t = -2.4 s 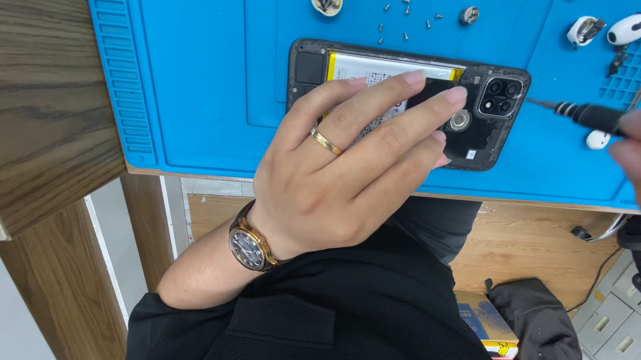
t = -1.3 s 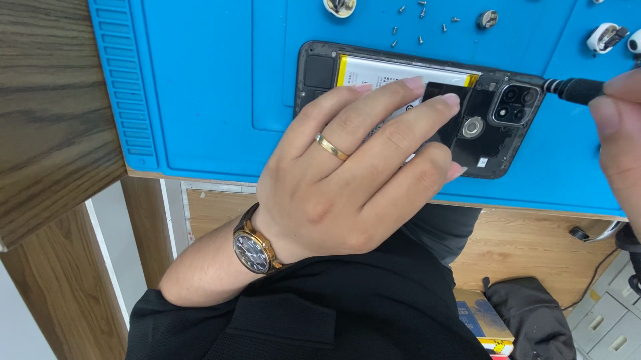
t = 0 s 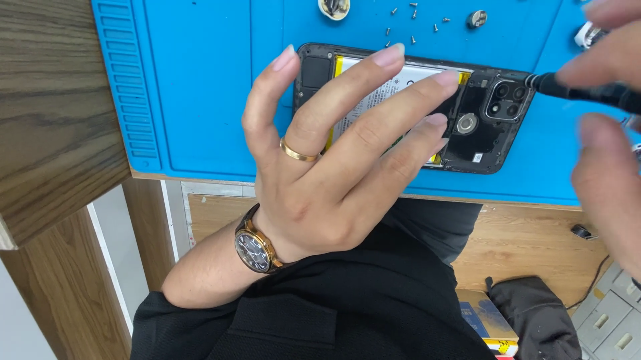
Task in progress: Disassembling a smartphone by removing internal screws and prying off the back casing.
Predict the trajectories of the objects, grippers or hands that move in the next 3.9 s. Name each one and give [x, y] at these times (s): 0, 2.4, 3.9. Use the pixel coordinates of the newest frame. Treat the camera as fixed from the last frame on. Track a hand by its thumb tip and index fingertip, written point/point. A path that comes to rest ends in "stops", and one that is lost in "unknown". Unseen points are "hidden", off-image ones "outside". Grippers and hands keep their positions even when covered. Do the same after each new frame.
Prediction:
black precision screwdriver: [599, 94] [392, 147] [384, 126]
left hand: [432, 105]/[432, 129] [261, 129]/[252, 150] [268, 134]/[238, 155]
right hand: [598, 104]/[562, 66] [402, 197]/[391, 146] [370, 154]/[387, 119]

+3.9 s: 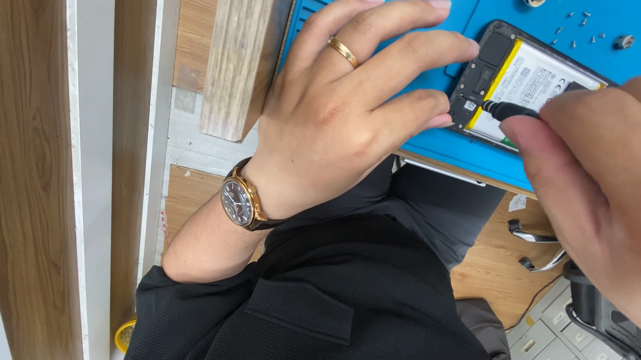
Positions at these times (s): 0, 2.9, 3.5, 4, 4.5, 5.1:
black precision screwdriver: [531, 118] [571, 126] [578, 89] [567, 85] [566, 82] [580, 83]
left hand: [460, 99]/[419, 113] [460, 84]/[434, 109] [458, 81]/[431, 111] [456, 75]/[433, 114] [453, 75]/[431, 113] [451, 77]/[431, 111]
right hand: [514, 141]/[527, 114] [559, 146]/[563, 119] [561, 99]/[570, 83] [518, 102]/[556, 107] [578, 80]/[549, 53] [574, 78]/[572, 75]

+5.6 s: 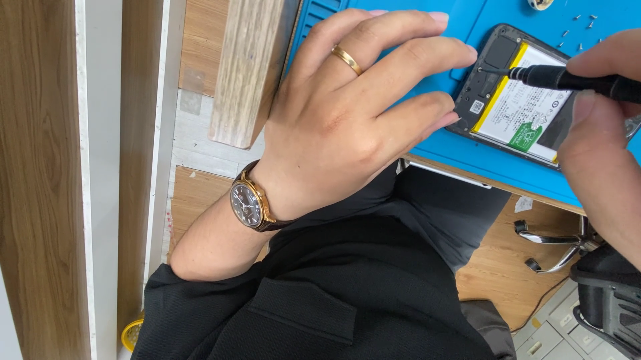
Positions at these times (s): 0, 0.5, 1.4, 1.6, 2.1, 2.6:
black precision screwdriver: [583, 82] [555, 80] [578, 118] [585, 109] [586, 113] [590, 101]
left hand: [456, 82]/[435, 113] [461, 86]/[437, 113] [450, 77]/[430, 114] [451, 79]/[431, 112] [447, 75]/[433, 86] [453, 73]/[438, 81]
right hand: [580, 89]/[575, 71] [563, 98]/[553, 59] [571, 121]/[566, 107] [572, 98]/[569, 108] [567, 110]/[568, 107] [565, 97]/[562, 18]

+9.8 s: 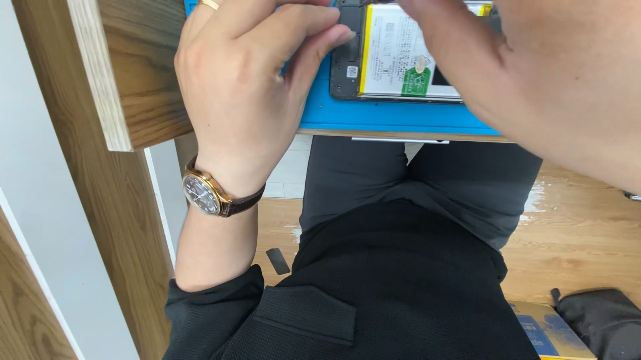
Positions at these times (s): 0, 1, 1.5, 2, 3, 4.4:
dark smartphone with exposed battery: [439, 50] [439, 50] [452, 81] [468, 119] [533, 264] [502, 222]
left hand: [340, 16]/[326, 20] [412, 14]/outside unknown

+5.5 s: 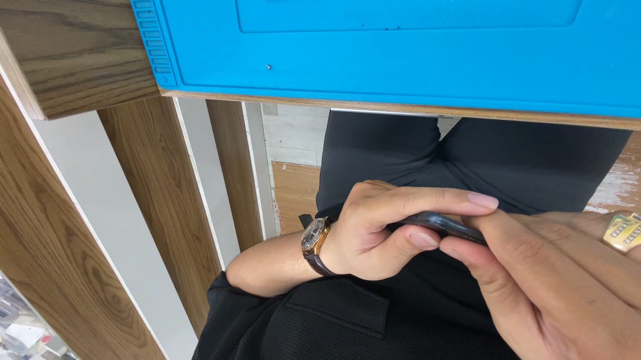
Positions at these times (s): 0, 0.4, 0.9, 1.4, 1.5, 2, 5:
dark smartphone with exposed battery: [453, 226] [461, 228] [563, 227] [493, 264] [468, 253] [449, 256] [449, 110]
left hand: [424, 235]/[476, 203] [432, 259]/[464, 169] [459, 272]/[510, 204] [431, 270]/[464, 236] [418, 260]/[447, 235] [407, 252]/[438, 246] [338, 144]/[331, 101]
right hand: [453, 235]/[462, 206] [516, 239]/[504, 208] outside/[640, 211] [520, 269]/[516, 228] [490, 264]/[492, 232] [467, 268]/[450, 240] unknown

